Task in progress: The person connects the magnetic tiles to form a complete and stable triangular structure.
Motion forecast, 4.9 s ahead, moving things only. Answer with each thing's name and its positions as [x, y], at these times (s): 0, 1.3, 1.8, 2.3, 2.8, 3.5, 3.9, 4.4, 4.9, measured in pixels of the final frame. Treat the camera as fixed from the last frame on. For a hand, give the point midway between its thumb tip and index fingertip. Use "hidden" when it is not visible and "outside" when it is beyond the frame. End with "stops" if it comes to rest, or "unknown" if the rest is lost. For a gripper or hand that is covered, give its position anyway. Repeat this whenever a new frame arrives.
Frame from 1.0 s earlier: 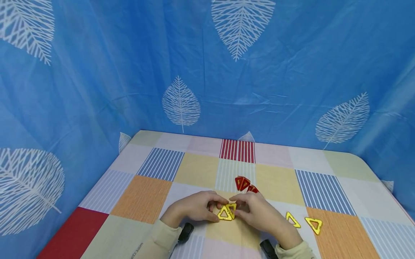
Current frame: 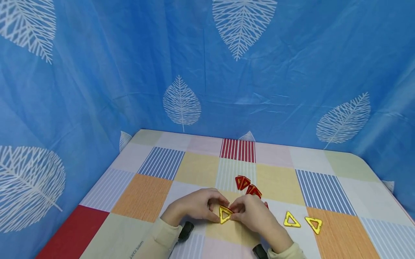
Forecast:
yellow triangular magnetic tile: [291, 221] [291, 221] [291, 221] [291, 221] [291, 221] [291, 216] [280, 216] [258, 218] [240, 217]
right hand: [231, 216] [230, 219] [253, 214] [290, 216] [292, 225] [293, 220] [282, 221] [258, 222] [241, 220]

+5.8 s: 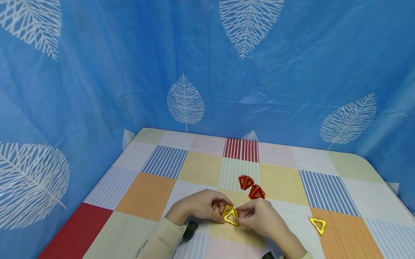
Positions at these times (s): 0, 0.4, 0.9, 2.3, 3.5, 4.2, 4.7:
yellow triangular magnetic tile: [319, 225] [319, 225] [319, 225] [319, 225] [314, 219] [307, 219] [289, 219]
right hand: [237, 219] [234, 218] [237, 221] [318, 215] [322, 220] [307, 218] [289, 217]

